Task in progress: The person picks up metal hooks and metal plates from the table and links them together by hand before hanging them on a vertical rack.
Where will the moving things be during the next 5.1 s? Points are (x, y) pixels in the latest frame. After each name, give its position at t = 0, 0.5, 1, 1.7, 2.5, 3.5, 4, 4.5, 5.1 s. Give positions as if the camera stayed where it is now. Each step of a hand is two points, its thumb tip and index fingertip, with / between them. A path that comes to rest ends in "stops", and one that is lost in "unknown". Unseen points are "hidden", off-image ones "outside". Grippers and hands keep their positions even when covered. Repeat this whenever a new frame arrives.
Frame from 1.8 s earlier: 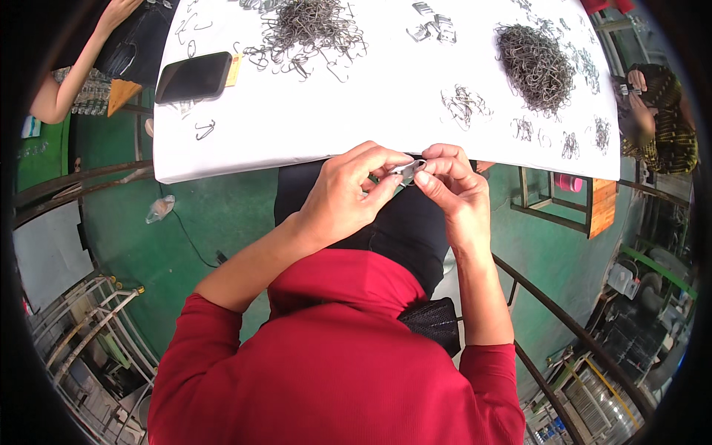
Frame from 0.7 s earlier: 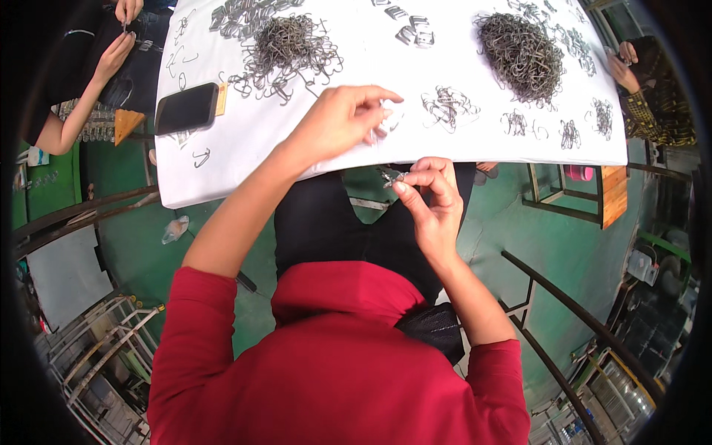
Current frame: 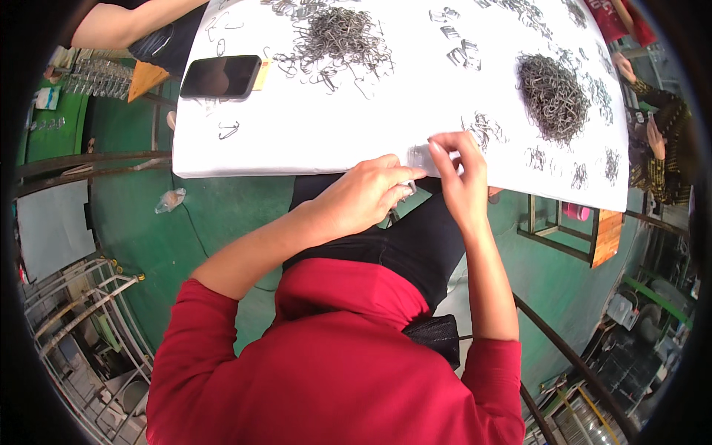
long chain of metal plates and hooks: (407, 189) (401, 198) (410, 198) (429, 197) (437, 187) (422, 188) (416, 185) (429, 190) (429, 190)
silver metal plate: (408, 187) (401, 197) (410, 197) (427, 195) hidden hidden hidden hidden hidden
silver metal plate: hidden hidden hidden hidden (449, 124) (423, 186) (416, 184) (428, 187) hidden
wire hook: hidden (366, 86) (400, 91) (439, 187) hidden hidden hidden hidden hidden
wire hook: hidden hidden hidden hidden hidden (388, 82) (387, 83) (438, 190) hidden
left hand: (405, 186)/(426, 174) (398, 205)/(407, 188) (403, 204)/(413, 189) (419, 202)/(433, 177) (442, 116)/(442, 111) (407, 193)/(407, 185) (400, 191)/(400, 184) (413, 197)/(411, 188) (447, 82)/(447, 72)
right hand: (432, 145)/(432, 141) (367, 84)/(376, 82) (402, 93)/(400, 98) (437, 197)/(440, 194) (444, 198)/(444, 195) (392, 90)/(395, 86) (392, 75)/(392, 84) (440, 194)/(440, 192) (445, 206)/(448, 203)

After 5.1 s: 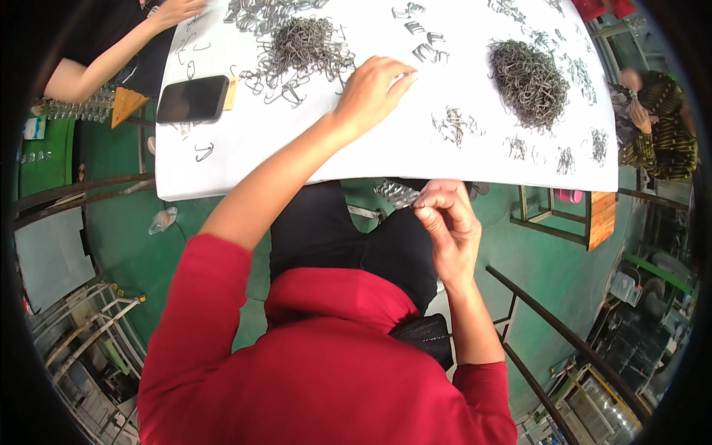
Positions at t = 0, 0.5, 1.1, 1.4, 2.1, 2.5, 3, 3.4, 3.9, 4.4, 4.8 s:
long chain of metal plates and hooks: (398, 195) (389, 196) (401, 193) (394, 195) (386, 196) (392, 190) (432, 208) (467, 223) (577, 383) outside outside
silver metal plate: hidden (410, 100) (403, 186) (390, 194) (379, 194) (387, 190) (432, 210) (470, 229) hidden hidden hidden
wire hook: hidden hidden hidden hidden (372, 72) (409, 107) (443, 224) (490, 232) hidden hidden hidden
left hand: (412, 81)/(412, 71) (408, 104)/(404, 97) (383, 188)/(388, 181) (369, 200)/(375, 194) (366, 202)/(368, 194) (374, 197)/(378, 190) (413, 213)/(426, 202) (451, 230)/(474, 220) (606, 281)/(656, 256) (583, 276)/(619, 263) (573, 270)/(602, 261)
right hand: (416, 209)/(419, 205) (409, 205)/(406, 204) (398, 202)/(411, 196) (417, 167)/(420, 158) (382, 79)/(385, 77) (414, 120)/(413, 109) (460, 223)/(453, 223) (503, 236)/(494, 236) unknown

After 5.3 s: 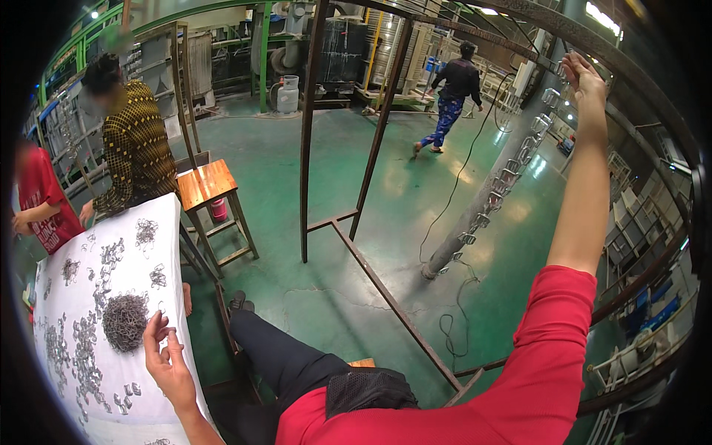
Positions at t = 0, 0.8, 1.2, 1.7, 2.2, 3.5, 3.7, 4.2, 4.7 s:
long chain of metal plates and hooks: (512, 169) (504, 176) (491, 195) (491, 195) (491, 195) hidden hidden hidden hidden
short chain of metal plates and hooks: hidden hidden hidden hidden hidden (142, 382) (140, 389) (137, 434) outside
silver metal plate: hidden hidden (444, 254) (445, 254) (399, 272) (162, 392) (157, 393) (86, 345) hidden
right hand: (569, 51)/(568, 51) (583, 81)/(584, 85) (443, 262)/(452, 252) (446, 249)/(442, 249) (401, 275)/(399, 277) (164, 397)/(172, 395) (158, 400)/(166, 398) (95, 361)/(88, 348) (94, 388)/(85, 371)

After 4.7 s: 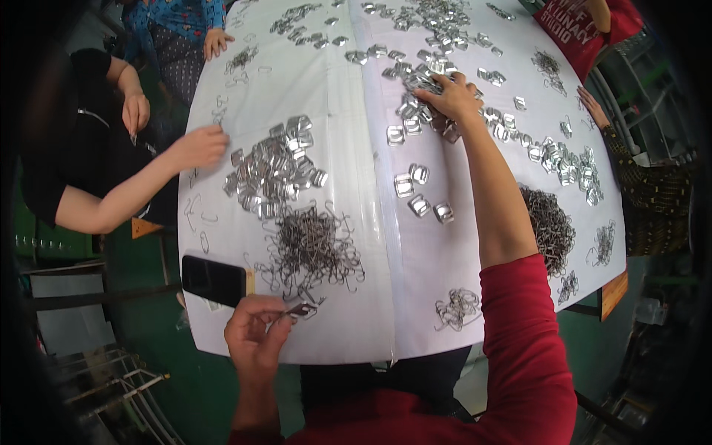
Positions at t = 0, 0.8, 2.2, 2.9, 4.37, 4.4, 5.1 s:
short chain of metal plates and hooks: (300, 310) (341, 376) (382, 381) (437, 349) (393, 319) (393, 320) (280, 292)
handful of silver metal plates: (434, 95) (439, 193) stops
silver metal plate: hidden hidden hidden hidden (412, 304) (412, 304) (275, 280)
wire hook: hidden (355, 263) hidden (454, 335) hidden hidden hidden
left hand: (289, 322)/(278, 307) (327, 381)/(325, 374) (369, 384)/(368, 374) (428, 348)/(431, 341) (393, 308)/(391, 295) (394, 306)/(392, 294) (259, 289)/(255, 276)
right hand: (418, 95)/(437, 79) (359, 271)/(365, 265) outside (453, 347)/(455, 340) (406, 317)/(417, 313) (406, 315)/(417, 311) (362, 249)/(368, 241)

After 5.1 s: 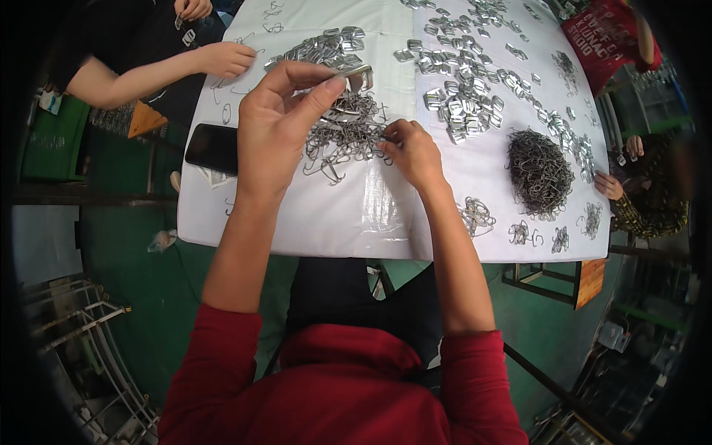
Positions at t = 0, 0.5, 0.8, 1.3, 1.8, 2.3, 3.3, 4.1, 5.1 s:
short chain of metal plates and hooks: (354, 95) (372, 132) (392, 143) (442, 181) (508, 186) (512, 191) (445, 126) (455, 127) (529, 206)
silver metal plate: (356, 79) (373, 122) (393, 135) (460, 158) hidden hidden hidden hidden hidden
silver metal plate: hidden hidden hidden hidden hidden hidden (454, 100) (466, 104) (567, 193)
wire hook: (385, 147) (421, 138) (429, 145) (473, 159) hidden hidden hidden hidden hidden
wire hook: hidden hidden hidden hidden hidden hidden (430, 160) (449, 135) (602, 181)
left hand: (337, 83)/(333, 76) (353, 129)/(349, 120) (378, 143)/(374, 135) (443, 166)/(441, 159) (446, 117)/(445, 110) (462, 104)/(461, 105) (462, 98)/(477, 88) (458, 100)/(463, 86) (461, 114)/(460, 107)
right hand: (386, 146)/(392, 140) (426, 139)/(428, 138) (436, 132)/(436, 132) (462, 176)/(467, 171) (535, 177)/(546, 172) (533, 178)/(545, 171) (442, 159)/(441, 151) (449, 134)/(449, 137) (589, 197)/(592, 189)

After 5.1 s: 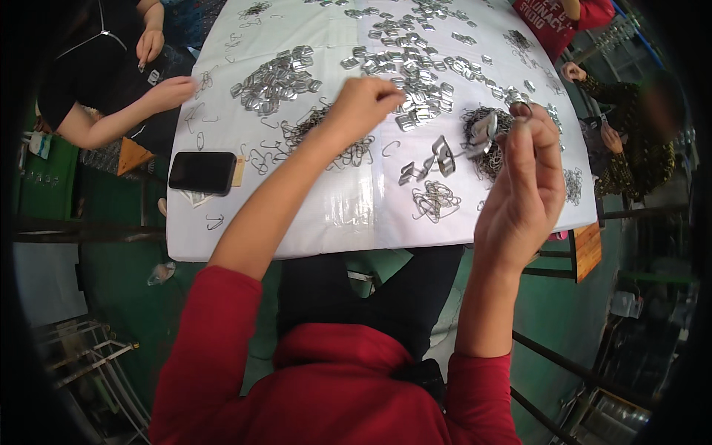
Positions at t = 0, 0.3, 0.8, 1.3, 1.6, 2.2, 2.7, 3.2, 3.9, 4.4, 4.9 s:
short chain of metal plates and hooks: (445, 156) (483, 232) (419, 283) (401, 262) (396, 264) (393, 267) (397, 270) (408, 256) (403, 256) (393, 257) (389, 268)
silver metal plate: hidden hidden (417, 250) (403, 259) (397, 263) (393, 266) (396, 268) hidden hidden hidden hidden
silver metal plate: hidden hidden hidden hidden hidden hidden hidden hidden (409, 240) (393, 256) (389, 268)
wire hook: (390, 148) (390, 148) (390, 148) (390, 148) (387, 146) (421, 248) (407, 254) hidden hidden hidden hidden
left hand: (400, 103)/(399, 97) (411, 124)/(405, 106) (414, 246)/(424, 230) (394, 263)/(405, 244) (391, 269)/(398, 252) (386, 271)/(397, 255) (389, 272)/(400, 254) (428, 119)/(425, 112) (400, 242)/(406, 235) (382, 264)/(388, 254) (379, 276)/(384, 265)
right hand: (507, 131)/(511, 123) (529, 232)/(533, 224) (427, 288)/(433, 283) (423, 238)/(428, 230) (393, 141)/(394, 139) (427, 244)/(425, 241) (405, 265)/(407, 262) (413, 265)/(420, 262) (403, 264)/(408, 261) (413, 238)/(419, 227) (337, 123)/(333, 102)

